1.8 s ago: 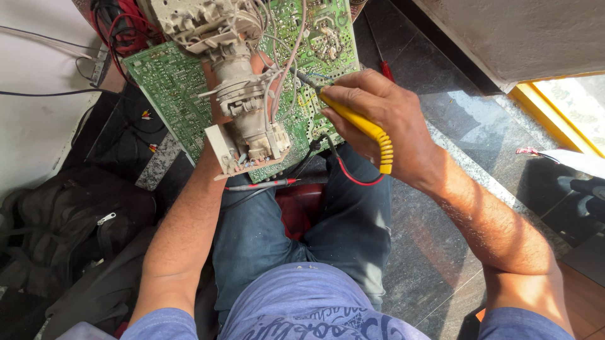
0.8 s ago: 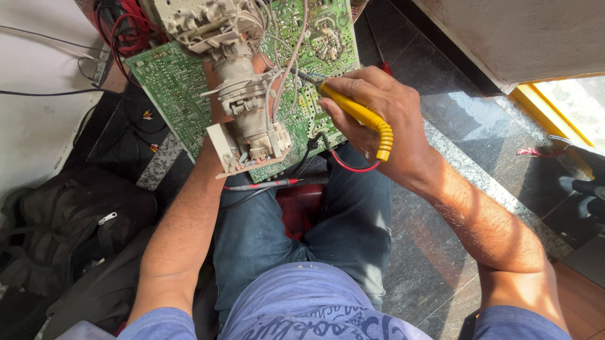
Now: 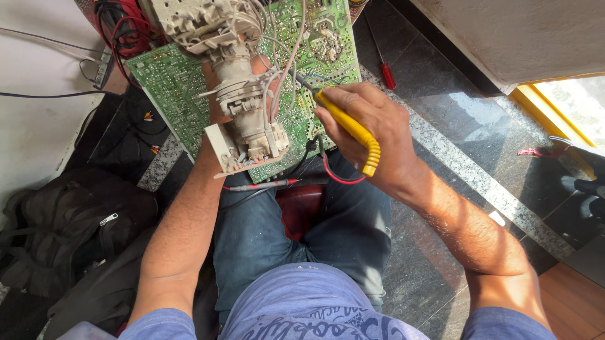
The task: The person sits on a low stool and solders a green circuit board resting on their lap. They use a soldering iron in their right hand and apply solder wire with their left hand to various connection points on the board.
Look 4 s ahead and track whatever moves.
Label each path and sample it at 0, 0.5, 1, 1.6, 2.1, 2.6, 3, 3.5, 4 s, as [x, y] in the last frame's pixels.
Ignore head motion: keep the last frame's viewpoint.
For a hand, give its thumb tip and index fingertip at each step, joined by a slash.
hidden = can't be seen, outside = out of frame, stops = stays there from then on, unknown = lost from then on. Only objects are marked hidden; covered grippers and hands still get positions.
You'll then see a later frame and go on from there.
yellow soldering iron: [343, 119] [352, 108] [354, 109] [376, 93] [379, 134] [360, 132] [358, 128] [344, 131] [338, 121]
right hand: [318, 113]/[325, 92] [325, 105]/[326, 84] [326, 107]/[326, 85] [341, 89]/[345, 73] [353, 124]/[358, 107] [337, 124]/[341, 105] [335, 120]/[339, 100] [321, 125]/[322, 102] [313, 118]/[314, 96]

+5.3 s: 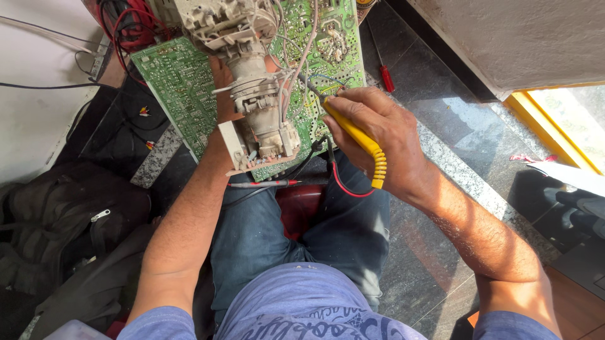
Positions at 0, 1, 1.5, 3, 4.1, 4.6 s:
yellow soldering iron: [351, 127] [387, 104] [397, 83] hidden [394, 45] [400, 51]
left hand: [208, 55]/[271, 52] [209, 57]/[274, 54] [220, 62]/[267, 52] [274, 79]/[265, 54] [279, 73]/[265, 45] [282, 70]/[265, 41]
right hand: [325, 123]/[327, 100] [353, 104]/[354, 86] [364, 86]/[359, 69] unknown

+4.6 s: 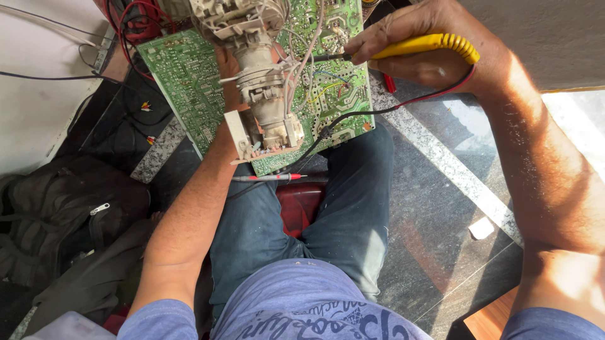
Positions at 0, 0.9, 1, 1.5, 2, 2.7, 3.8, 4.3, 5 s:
yellow soldering iron: [405, 47] [405, 63] [404, 63] [399, 71] [395, 89] [397, 75] [395, 74] [397, 79] [403, 70]
right hand: [376, 72]/[363, 56] [380, 82]/[368, 65] [379, 81]/[367, 66] [370, 89]/[357, 75] [369, 97]/[350, 87] [368, 90]/[353, 81] [366, 90]/[351, 80] [369, 91]/[354, 81] [374, 85]/[364, 71]

